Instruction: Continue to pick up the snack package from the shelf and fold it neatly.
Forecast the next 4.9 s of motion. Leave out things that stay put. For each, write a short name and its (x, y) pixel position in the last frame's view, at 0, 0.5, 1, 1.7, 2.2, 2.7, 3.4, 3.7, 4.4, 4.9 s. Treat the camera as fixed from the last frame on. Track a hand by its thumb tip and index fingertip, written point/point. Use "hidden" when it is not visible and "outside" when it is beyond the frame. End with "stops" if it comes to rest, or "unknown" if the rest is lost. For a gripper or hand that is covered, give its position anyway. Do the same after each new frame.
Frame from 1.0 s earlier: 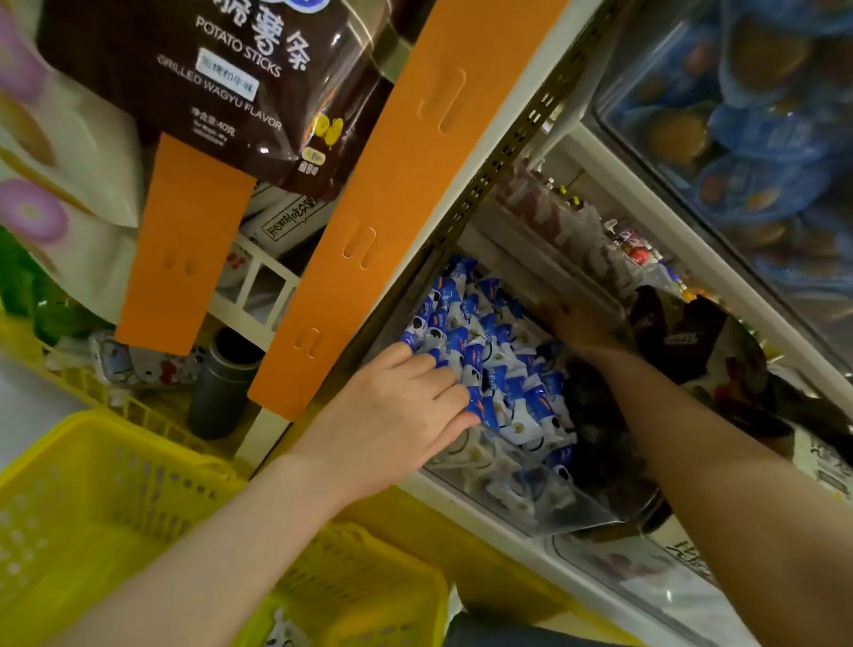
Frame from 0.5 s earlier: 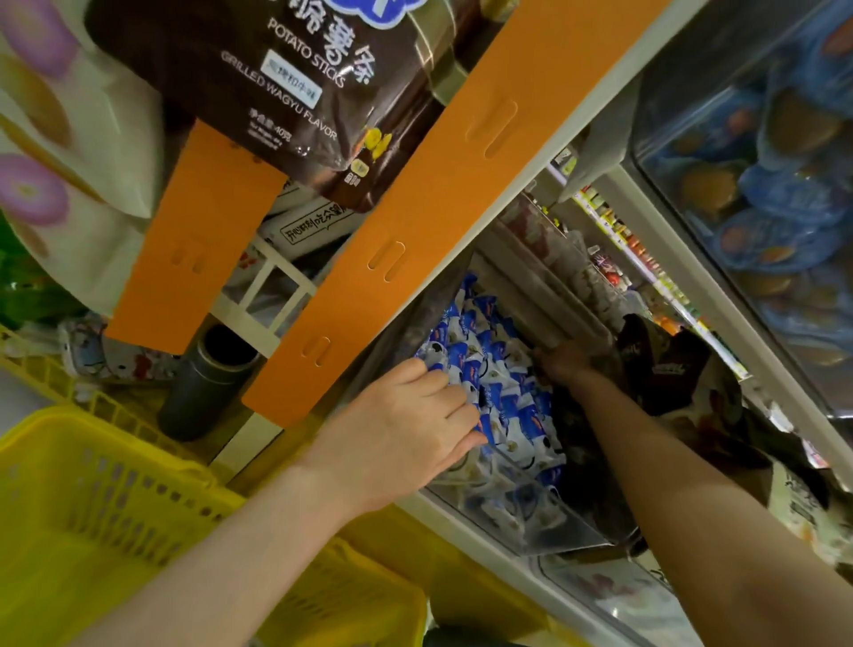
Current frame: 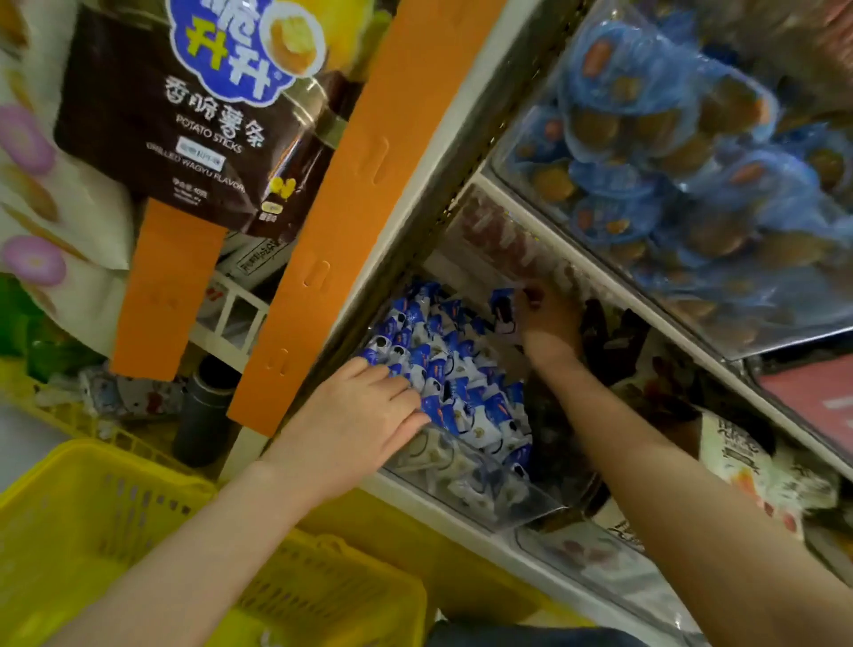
blue and white cookie snack packet: (507, 312) (426, 501) (366, 564) (387, 500) (393, 566) (418, 524) (405, 511) (408, 514) (408, 502) (440, 475)
left hand: (434, 417)/(418, 424) (414, 430)/(430, 450) (369, 479)/(381, 508) (357, 461)/(380, 463) (397, 491)/(391, 519) (387, 471)/(382, 494) (383, 499)/(393, 461) (417, 526)/(405, 463) (385, 485)/(408, 491) (415, 469)/(430, 438)
right hand: (520, 288)/(520, 290) (441, 453)/(454, 472) (382, 513)/(388, 504) (379, 556)/(373, 515) (400, 505)/(394, 508) (436, 497)/(425, 486) (418, 499)/(407, 500) (413, 501)/(412, 504) (427, 487)/(406, 474) (451, 480)/(443, 460)

